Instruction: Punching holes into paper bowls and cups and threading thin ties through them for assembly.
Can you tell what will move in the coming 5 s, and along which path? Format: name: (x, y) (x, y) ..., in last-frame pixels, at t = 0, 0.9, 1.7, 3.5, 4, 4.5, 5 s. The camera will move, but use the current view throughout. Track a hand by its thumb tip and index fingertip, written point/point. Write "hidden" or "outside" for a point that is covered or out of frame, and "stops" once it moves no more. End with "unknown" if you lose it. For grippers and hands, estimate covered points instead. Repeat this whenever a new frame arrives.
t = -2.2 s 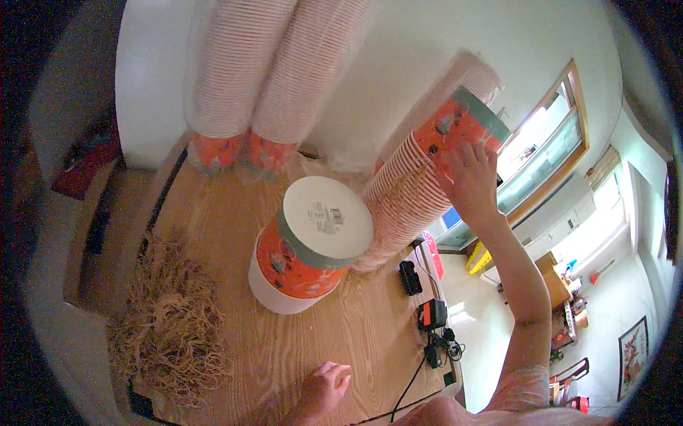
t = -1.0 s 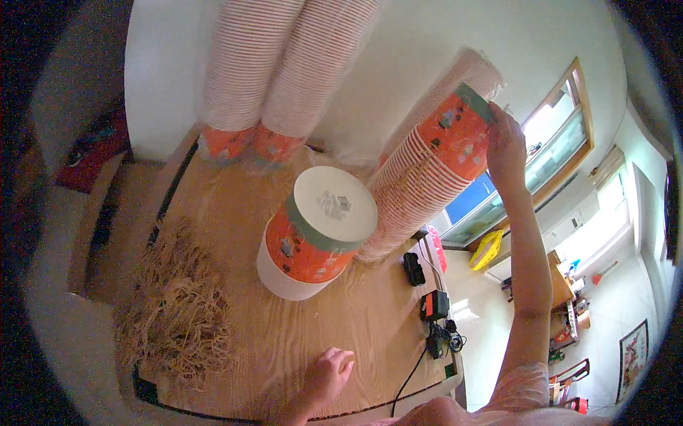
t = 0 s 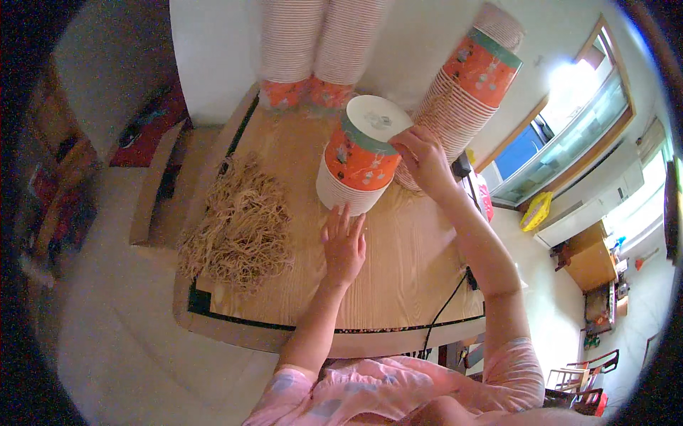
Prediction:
orange paper bowl with white inside: (368, 142) (378, 151) (430, 80) (389, 295) stops
left hand: (361, 237)/(361, 215) (364, 237)/(366, 222) (365, 240)/(367, 223) (320, 296)/(316, 278) (313, 293)/(311, 281) (312, 292)/(311, 280) (274, 279)/(270, 271)
right hand: (400, 147)/(397, 141) (398, 153)/(398, 147) (500, 106)/(497, 100) (394, 339)/(389, 331) (385, 342)/(384, 333) (389, 341)/(391, 332) (473, 342)/(472, 340)

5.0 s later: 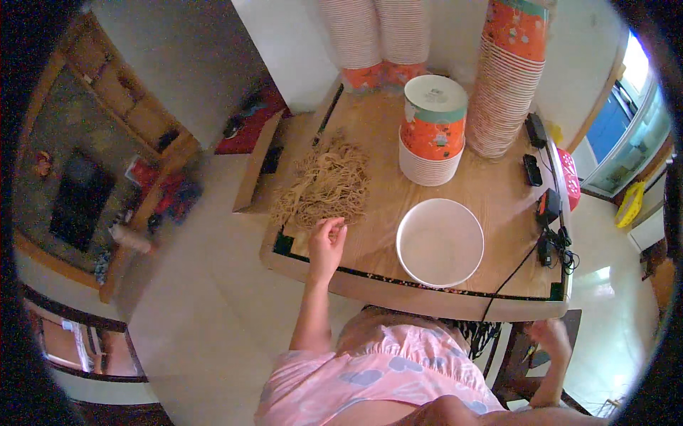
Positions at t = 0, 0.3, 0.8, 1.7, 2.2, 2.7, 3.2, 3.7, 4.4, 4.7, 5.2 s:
thin twine string: hidden hidden hidden (453, 239) (469, 246) (475, 248) (475, 245) (473, 243) (463, 223) stops
left hand: (347, 225)/(345, 219) (339, 203)/(337, 201) (360, 174)/(360, 173) (450, 237)/(453, 232) (463, 244)/(460, 245) (471, 250)/(470, 245) (469, 246)/(469, 243) (467, 244)/(465, 241) (459, 227)/(456, 224) stops
right hand: (536, 331)/(536, 329) (518, 286)/(520, 276) (507, 275)/(509, 269) (488, 234)/(486, 229) (464, 256)/(474, 241) (476, 251)/(478, 254) (479, 249)/(481, 249) (480, 243)/(480, 245) (470, 227)/(465, 227) (470, 226)/(463, 224) (466, 224)/(461, 223)

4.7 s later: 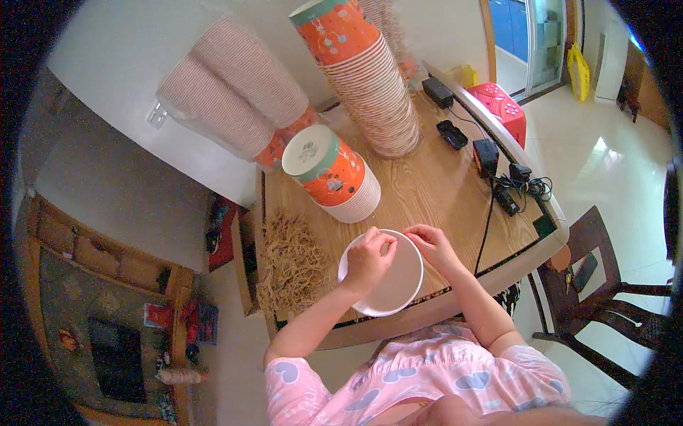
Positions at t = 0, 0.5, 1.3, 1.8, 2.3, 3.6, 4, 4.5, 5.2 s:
orange paper bowl with white inside: (386, 274) (384, 275) (372, 236) (375, 236) stops
thin twine string: (397, 239) (397, 236) (399, 268) (403, 279) (402, 280) (408, 282) (403, 282) (399, 280) (396, 282)
left hand: (394, 245)/(391, 244) (393, 243)/(390, 242) (395, 273)/(392, 261) (402, 280)/(408, 275) (401, 280)/(405, 280) (395, 281)/(403, 283) (393, 284)/(403, 285) (393, 288)/(391, 291) (405, 297)/(401, 291)
right hand: (407, 236)/(402, 237) (403, 237)/(399, 238) (408, 268)/(405, 268) (415, 282)/(417, 284) (410, 288)/(411, 284) (423, 275)/(424, 283) (418, 283)/(418, 284) (415, 277)/(420, 286) (404, 290)/(401, 282)

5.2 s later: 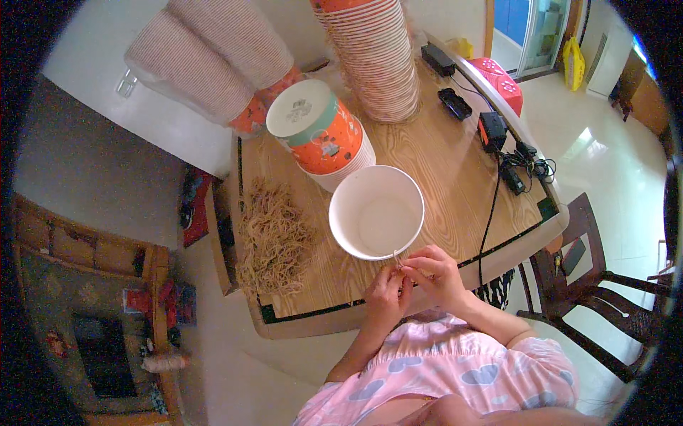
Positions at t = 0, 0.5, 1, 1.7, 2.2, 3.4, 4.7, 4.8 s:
left hand: (408, 278)/(403, 272) (393, 268)/(394, 266) (399, 266)/(402, 266) (400, 270)/(400, 269) (395, 267)/(396, 265) (419, 293)/(418, 288) (402, 270)/(403, 265) (403, 271)/(403, 267)
right hand: (408, 272)/(405, 263) (413, 267)/(415, 262) (419, 272)/(404, 258) (418, 273)/(404, 259) (409, 264)/(403, 263) (402, 273)/(403, 270) (416, 276)/(414, 275) (419, 269)/(416, 273)

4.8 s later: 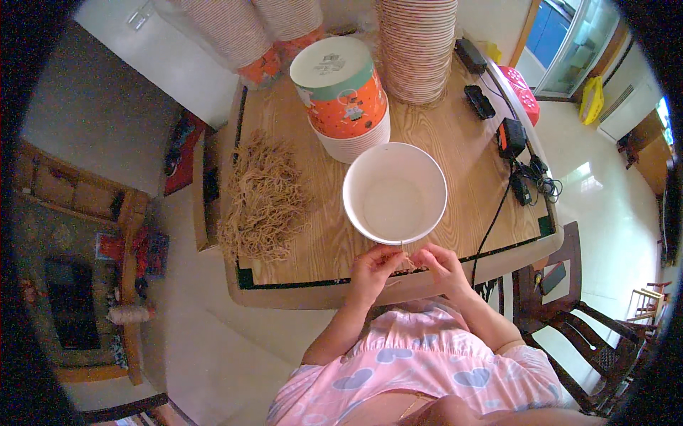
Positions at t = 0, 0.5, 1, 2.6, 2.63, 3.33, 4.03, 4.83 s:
orange paper bowl with white inside: (395, 193) (392, 194) (392, 194) (393, 193) (393, 192) (398, 173) (388, 200) (388, 198)
thin twine string: (406, 257) (403, 256) (403, 255) (404, 268) (403, 266) (391, 254) (404, 205) (402, 202)
left hand: (401, 256)/(401, 251) (396, 252)/(396, 248) (388, 247)/(388, 244) (397, 248)/(401, 254) (396, 246)/(401, 252) (383, 219)/(391, 203) (394, 214)/(401, 195) (394, 211)/(404, 187)
right hand: (417, 257)/(412, 261) (408, 269)/(410, 269) (411, 267)/(413, 267) (414, 287)/(416, 288) (414, 288)/(416, 289) (404, 252)/(406, 237) (421, 209)/(424, 209) (417, 219)/(417, 212)

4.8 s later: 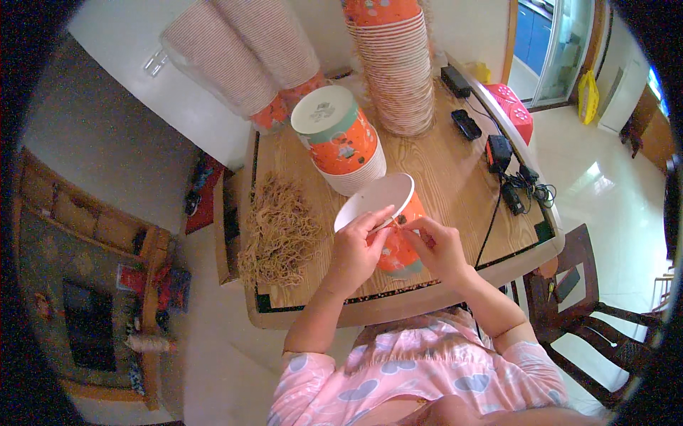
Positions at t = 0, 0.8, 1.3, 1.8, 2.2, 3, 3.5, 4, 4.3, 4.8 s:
orange paper bowl with white inside: (382, 222) (379, 221) (375, 218) (373, 229) (378, 226) (378, 226) (377, 203) (390, 231) (392, 234) (396, 239)
thin twine string: (392, 223) (475, 272) (514, 250) (401, 266) (376, 268) (385, 266) (384, 259) (387, 223) (402, 240) (409, 264)
left hand: (385, 231)/(392, 209) (320, 220)/(334, 211) (384, 262)/(386, 255) (334, 259)/(344, 256) (349, 271)/(346, 262) (393, 287)/(390, 282) (407, 245)/(407, 233) (407, 278)/(409, 276) (407, 281)/(409, 280) (408, 288)/(409, 286)
right hand: (406, 237)/(406, 230) (516, 281)/(511, 278) (542, 244)/(540, 250) (500, 262)/(500, 260) (424, 277)/(419, 274) (426, 297)/(414, 288) (425, 267)/(397, 262) (432, 193)/(433, 187) (430, 215)/(421, 217) (429, 243)/(419, 242)

